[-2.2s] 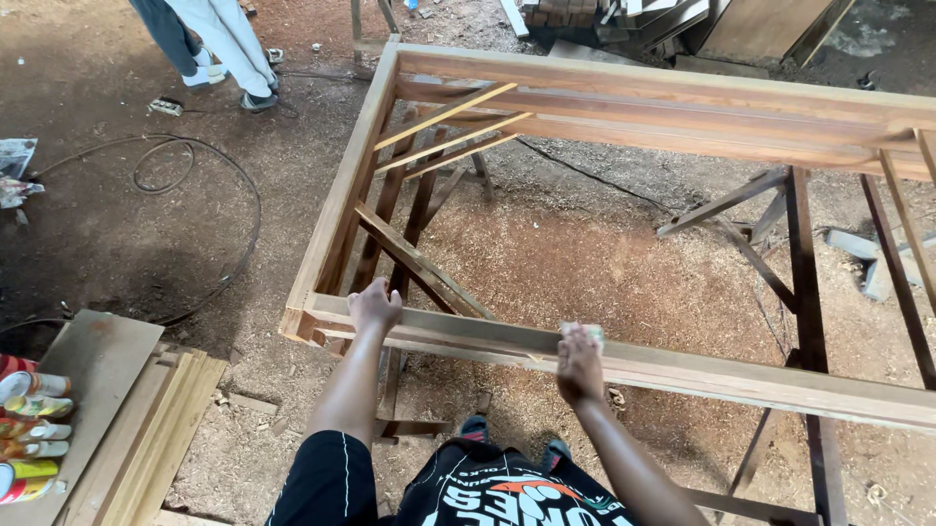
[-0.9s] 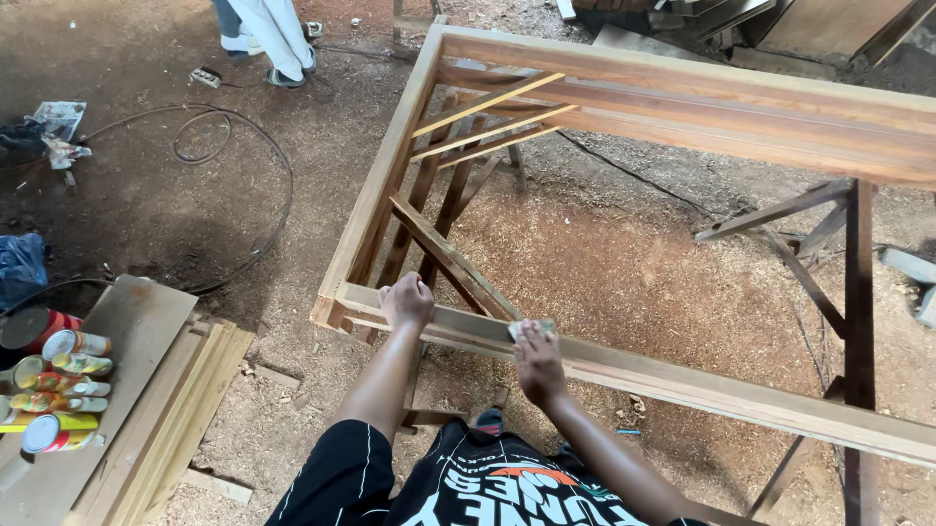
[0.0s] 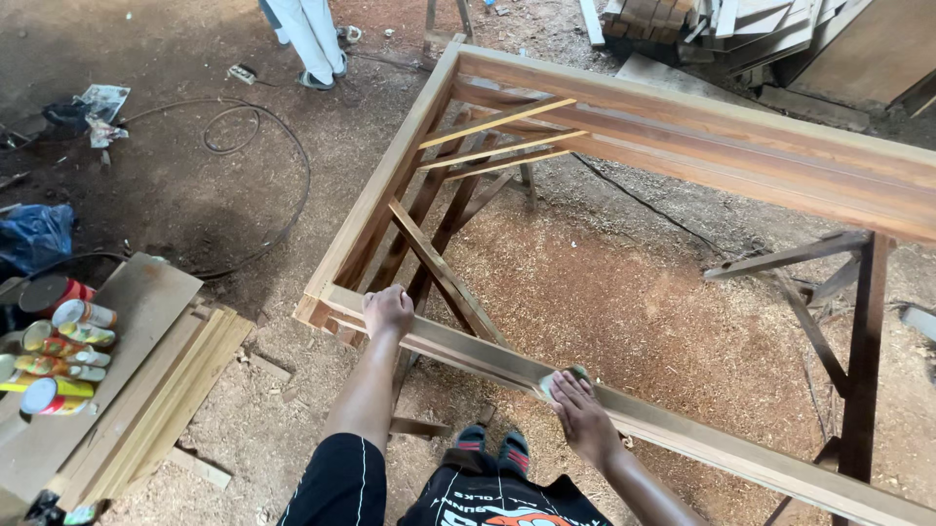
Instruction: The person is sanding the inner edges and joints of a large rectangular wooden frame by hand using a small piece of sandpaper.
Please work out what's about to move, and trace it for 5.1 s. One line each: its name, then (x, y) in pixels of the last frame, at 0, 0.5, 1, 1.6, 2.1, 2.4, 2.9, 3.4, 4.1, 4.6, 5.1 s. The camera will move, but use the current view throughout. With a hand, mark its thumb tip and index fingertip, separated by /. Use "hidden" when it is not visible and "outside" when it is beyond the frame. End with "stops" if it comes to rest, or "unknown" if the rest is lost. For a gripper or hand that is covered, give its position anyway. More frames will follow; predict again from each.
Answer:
small piece of sandpaper: (563, 383) (516, 363) (471, 340) (436, 321) (445, 321) (417, 322) (393, 304) (392, 290) (370, 284) (368, 279) (361, 282)
left hand: (405, 294)/(404, 303) (401, 291)/(403, 303) (383, 286)/(389, 285) (332, 293)/(314, 275) (331, 294)/(315, 275) (333, 294)/(317, 275) (339, 294)/(323, 275) (334, 308)/(303, 294) (336, 310)/(319, 300) stops
right hand: (554, 399)/(548, 383) (510, 389)/(502, 374) (463, 362)/(459, 342) (424, 342)/(425, 322) (438, 338)/(434, 322) (409, 344)/(407, 329) (387, 326)/(382, 310) (381, 312)/(379, 295) (358, 306)/(355, 287) (355, 299)/(353, 283) (350, 300)/(350, 282)

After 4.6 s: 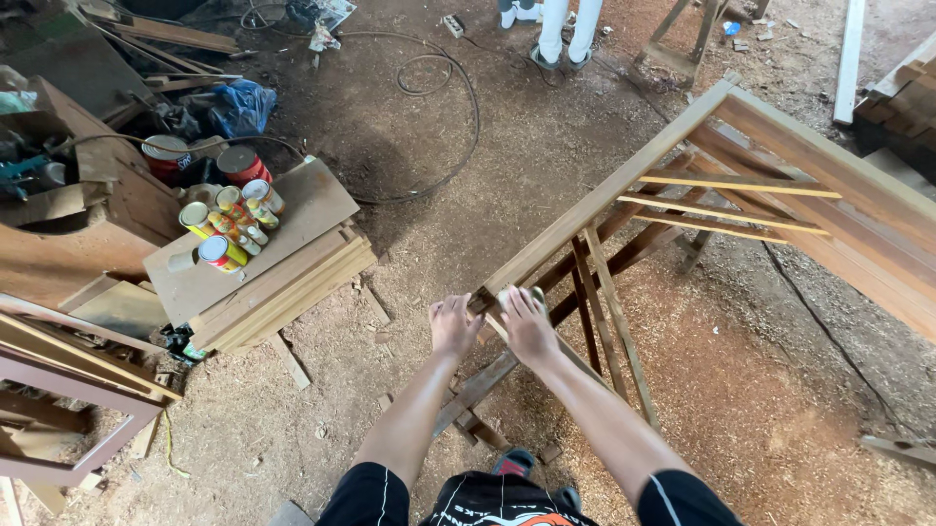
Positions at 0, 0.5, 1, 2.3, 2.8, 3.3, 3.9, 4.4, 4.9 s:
small piece of sandpaper: (524, 300) (517, 300) (557, 348) (579, 383) (597, 401) (596, 414) (629, 449) (649, 474) (628, 470)
left hand: (482, 318)/(468, 296) (481, 319)/(468, 301) (477, 321)/(465, 300) (529, 317)/(530, 300) (535, 315)/(520, 318) (573, 335)/(560, 331) (572, 333)/(562, 334) (579, 343)/(571, 342) (630, 394)/(624, 392)
right hand: (504, 314)/(506, 294) (501, 314)/(505, 294) (543, 363)/(544, 342) (562, 399)/(566, 375) (581, 414)/(581, 391) (585, 428)/(580, 405) (612, 461)/(609, 439) (639, 487)/(632, 469) (615, 490)/(616, 464)

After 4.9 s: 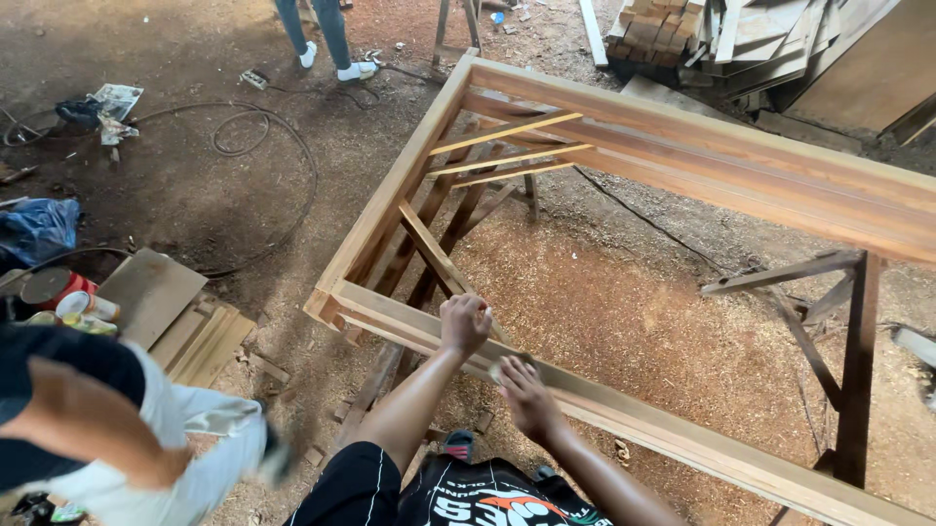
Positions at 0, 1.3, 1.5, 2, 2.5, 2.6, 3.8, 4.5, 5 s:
small piece of sandpaper: (510, 368) (586, 381) (586, 374) (609, 393) (626, 404) (635, 407) (687, 426) (659, 413) (710, 437)
left hand: (489, 309)/(485, 311) (495, 319)/(489, 323) (492, 319)/(487, 325) (492, 319)/(487, 328) (490, 322)/(485, 331) (489, 322)/(483, 331) (492, 325)/(485, 331) (494, 326)/(485, 332) (560, 347)/(559, 343)
right hand: (506, 388)/(501, 369) (581, 402)/(570, 382) (578, 387)/(571, 367) (603, 411)/(596, 393) (620, 423)/(608, 404) (626, 425)/(614, 405) (667, 432)/(665, 414) (642, 404)/(635, 395) (693, 422)/(683, 423)

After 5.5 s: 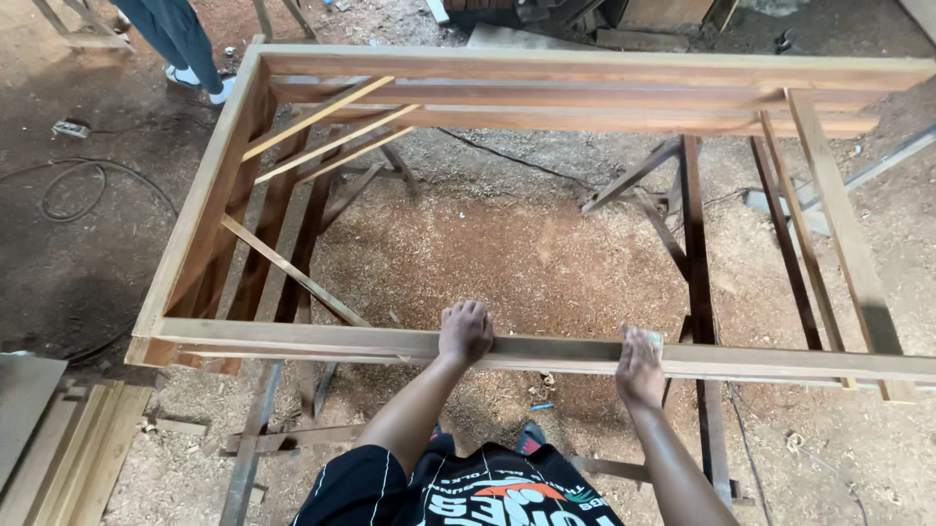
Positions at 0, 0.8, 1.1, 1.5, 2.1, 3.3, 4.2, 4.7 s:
small piece of sandpaper: (643, 342) (617, 338) (639, 348) (600, 340) (627, 337) (681, 348) (654, 348) (702, 343)
left hand: (490, 317)/(483, 316) (484, 318)/(478, 317) (484, 321)/(477, 320) (482, 318)/(473, 322) (481, 320)/(473, 322) (482, 325)/(475, 329) (573, 320)/(565, 312) (575, 325)/(561, 326)
right hand: (629, 340)/(625, 325) (611, 347)/(601, 355) (630, 358)/(617, 347) (592, 349)/(586, 343) (615, 348)/(610, 346) (663, 359)/(660, 350) (646, 366)/(636, 346) (701, 362)/(703, 350)

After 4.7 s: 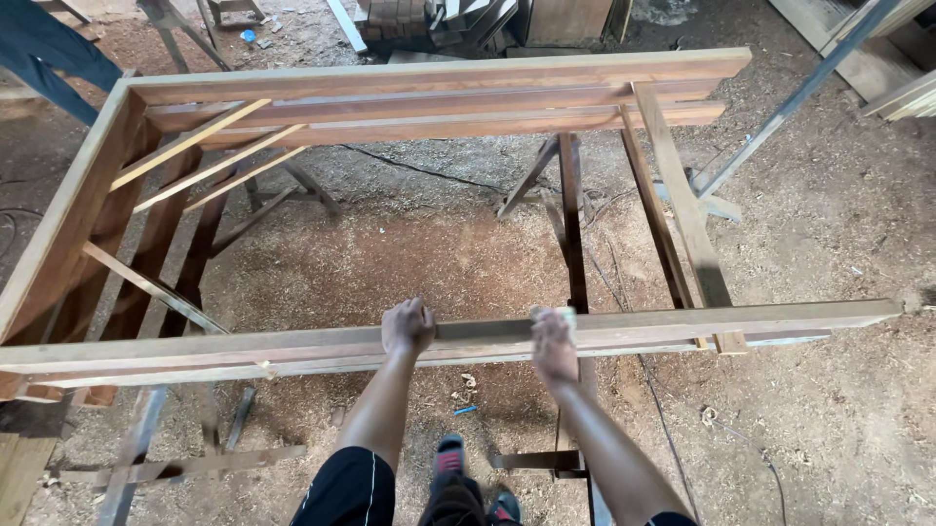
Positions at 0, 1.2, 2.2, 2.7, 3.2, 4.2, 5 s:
small piece of sandpaper: (553, 319) (586, 317) (662, 302) (630, 308) (596, 308) (721, 305) (695, 314)
left hand: (431, 311)/(422, 313) (426, 312)/(420, 303) (512, 296)/(505, 293) (516, 296)/(509, 297) (513, 302)/(506, 307) stops
right hand: (552, 337)/(555, 325) (570, 317)/(569, 322) (651, 308)/(645, 298) (622, 325)/(610, 302) (592, 317)/(589, 300) (708, 307)/(704, 296) (686, 327)/(679, 323)

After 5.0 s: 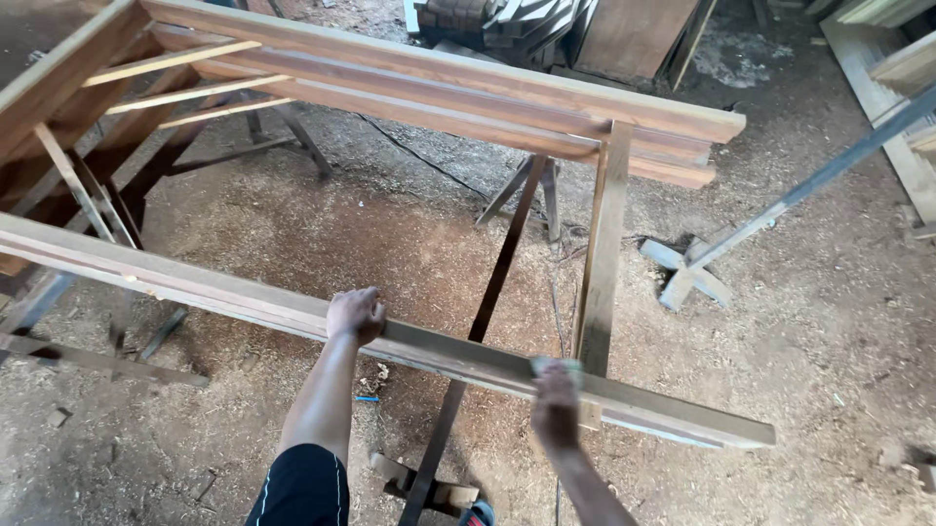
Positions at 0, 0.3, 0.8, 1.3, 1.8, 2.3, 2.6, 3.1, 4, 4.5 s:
small piece of sandpaper: (557, 370) (560, 381) (502, 362) (632, 387) (615, 389) (575, 371) (615, 384) (547, 362) (547, 368) (529, 357)
left hand: (382, 304)/(376, 304) (381, 306)/(377, 300) (384, 309)/(379, 304) (387, 305)/(380, 298) (463, 331)/(456, 317) (488, 334)/(470, 331) stops
right hand: (542, 380)/(540, 373) (555, 392)/(541, 390) (490, 379)/(491, 366) (601, 400)/(615, 375) (617, 427)/(599, 393) (574, 389)/(563, 367) (616, 401)/(600, 383) (542, 384)/(528, 362) (561, 385)/(550, 372) (517, 379)/(512, 353)

